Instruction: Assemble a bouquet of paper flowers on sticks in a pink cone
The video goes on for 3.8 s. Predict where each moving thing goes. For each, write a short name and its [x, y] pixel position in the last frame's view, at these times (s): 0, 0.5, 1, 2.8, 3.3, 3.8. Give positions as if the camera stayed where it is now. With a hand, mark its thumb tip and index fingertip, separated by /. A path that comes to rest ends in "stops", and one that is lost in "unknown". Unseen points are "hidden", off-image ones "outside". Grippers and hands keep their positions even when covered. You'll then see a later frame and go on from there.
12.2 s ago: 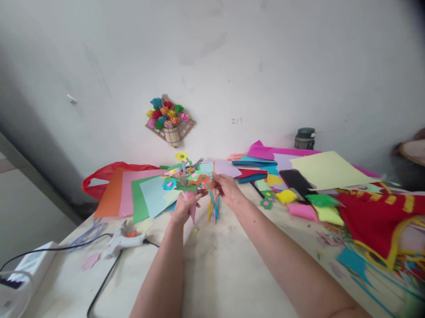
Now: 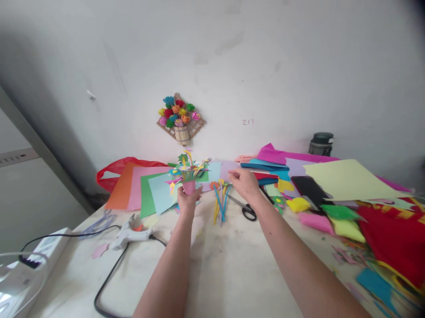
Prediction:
orange paper flower on blue stick: [219, 202] [219, 202] [219, 202] [222, 192] [224, 186] [233, 163]
left hand: [203, 186]/[190, 188] [197, 184]/[192, 185] [201, 186]/[197, 190] [204, 189]/[198, 184] [203, 189]/[196, 187] [206, 191]/[201, 188]
right hand: [230, 175]/[227, 173] [225, 187]/[224, 190] [221, 202]/[221, 202] [228, 197]/[228, 200] [229, 191]/[227, 194] [227, 167]/[230, 171]

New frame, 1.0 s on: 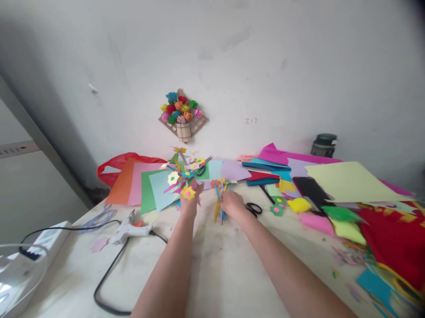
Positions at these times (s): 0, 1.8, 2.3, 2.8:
orange paper flower on blue stick: [219, 199] [223, 190] [225, 184] [237, 161]
right hand: [222, 200]/[222, 200] [229, 196]/[228, 198] [230, 189]/[228, 193] [231, 165]/[233, 169]

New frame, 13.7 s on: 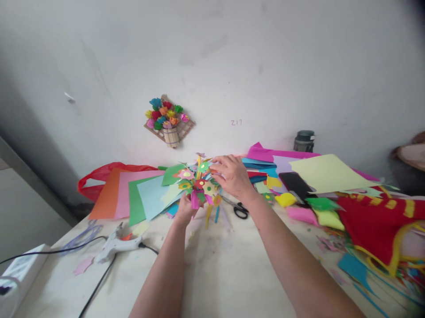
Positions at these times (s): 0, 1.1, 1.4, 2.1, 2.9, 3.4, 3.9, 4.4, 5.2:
right hand: [212, 174]/[209, 169] [207, 167]/[202, 168] [209, 168]/[209, 170] [210, 172]/[212, 175] [208, 178]/[211, 181] [208, 177]/[211, 180] [207, 180]/[213, 182] [206, 180]/[214, 182] [208, 177]/[209, 180]

